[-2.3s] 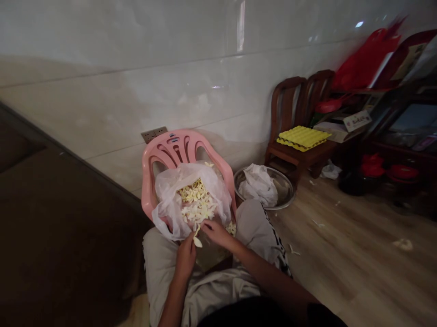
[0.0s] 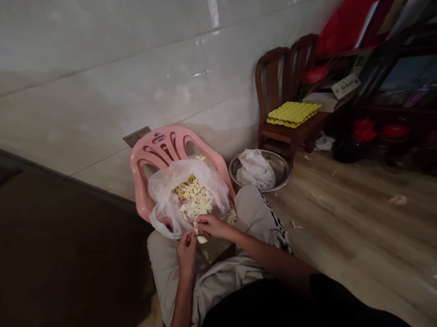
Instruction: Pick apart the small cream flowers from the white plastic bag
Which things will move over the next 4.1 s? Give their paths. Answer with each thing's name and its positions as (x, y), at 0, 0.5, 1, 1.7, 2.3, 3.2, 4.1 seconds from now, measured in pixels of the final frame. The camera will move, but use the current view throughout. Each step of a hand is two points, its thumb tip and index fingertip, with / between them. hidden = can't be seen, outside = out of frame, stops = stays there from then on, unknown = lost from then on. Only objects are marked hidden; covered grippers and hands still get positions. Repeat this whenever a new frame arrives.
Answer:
left hand: (196, 231)/(196, 230) (177, 235)/(174, 232) (194, 229)/(196, 228) (194, 230)/(196, 229) (196, 230)/(197, 228) (196, 231)/(196, 228) (195, 230)/(194, 231)

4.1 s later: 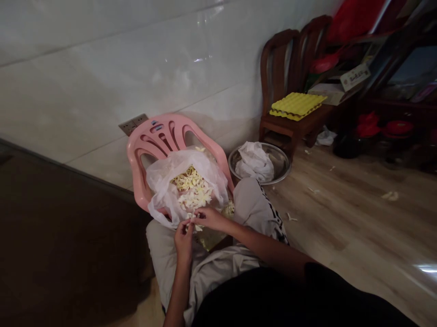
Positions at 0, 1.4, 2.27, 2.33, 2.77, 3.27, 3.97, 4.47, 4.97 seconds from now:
small cream flower: (195, 223) (198, 227) (199, 225) (199, 224) (204, 222) (205, 224) (202, 222) stops
left hand: (193, 220)/(192, 221) (194, 219)/(194, 218) (190, 223)/(191, 223) (185, 223)/(186, 224) (186, 224)/(184, 226) (199, 220)/(198, 216) (191, 219)/(190, 216) (196, 219)/(199, 218) (196, 220)/(199, 219)
right hand: (191, 220)/(194, 221) (192, 217)/(195, 219) (196, 218)/(198, 220) (197, 216)/(199, 218) (198, 213)/(199, 214) (197, 214)/(198, 215) (199, 210)/(199, 211) (193, 216)/(195, 218) (193, 213)/(194, 213)

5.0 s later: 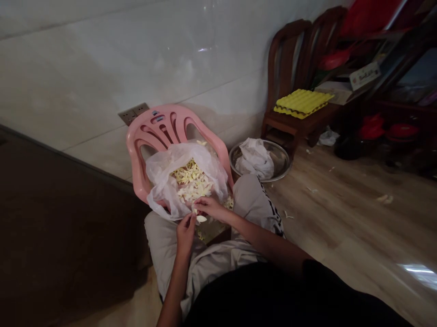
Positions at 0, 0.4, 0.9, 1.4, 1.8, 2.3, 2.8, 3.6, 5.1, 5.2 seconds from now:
left hand: (196, 214)/(198, 213) (194, 215)/(196, 215) (187, 215)/(189, 209) (195, 212)/(196, 210) (194, 212)/(195, 210) (191, 213)/(193, 212) (180, 215)/(182, 217) (195, 212)/(195, 211) stops

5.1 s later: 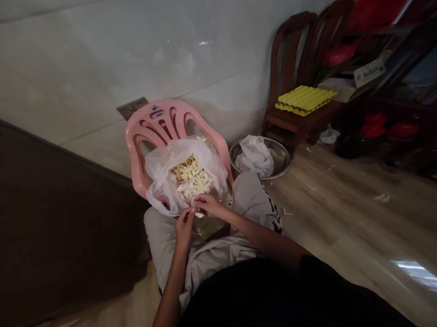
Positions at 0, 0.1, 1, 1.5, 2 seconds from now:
right hand: (192, 203)/(194, 204) (192, 203)/(194, 204) (191, 205)/(194, 207) (196, 211)/(191, 210) (206, 205)/(204, 205)

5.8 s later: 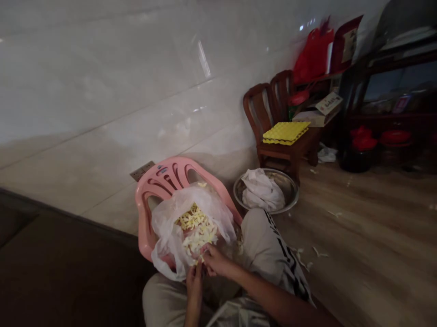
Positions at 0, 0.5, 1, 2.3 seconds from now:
left hand: (201, 258)/(203, 266) (207, 260)/(209, 272) (209, 262)/(212, 270) (201, 262)/(202, 261)
right hand: (202, 254)/(201, 254) (203, 258)/(207, 259) (207, 255)/(212, 263) (205, 257)/(208, 264)

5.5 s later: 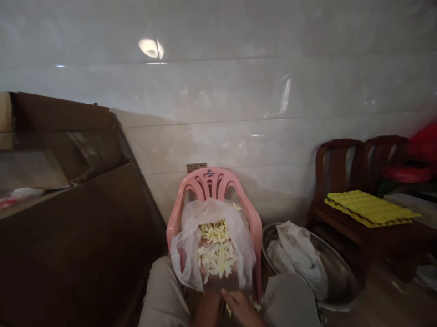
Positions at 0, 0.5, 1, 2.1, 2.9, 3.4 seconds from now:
small cream flower: (228, 309) (217, 285) (223, 294) (210, 290) (227, 293) (222, 284)
left hand: (229, 297)/(238, 288) (213, 287)/(218, 282) (225, 291)/(226, 292) (216, 284)/(210, 297) (228, 296)/(228, 301) (219, 279)/(225, 280)
right hand: (219, 289)/(228, 310) (216, 276)/(220, 295) (223, 278)/(222, 284) (220, 282)/(218, 284) (228, 284)/(232, 295) (231, 267)/(232, 282)

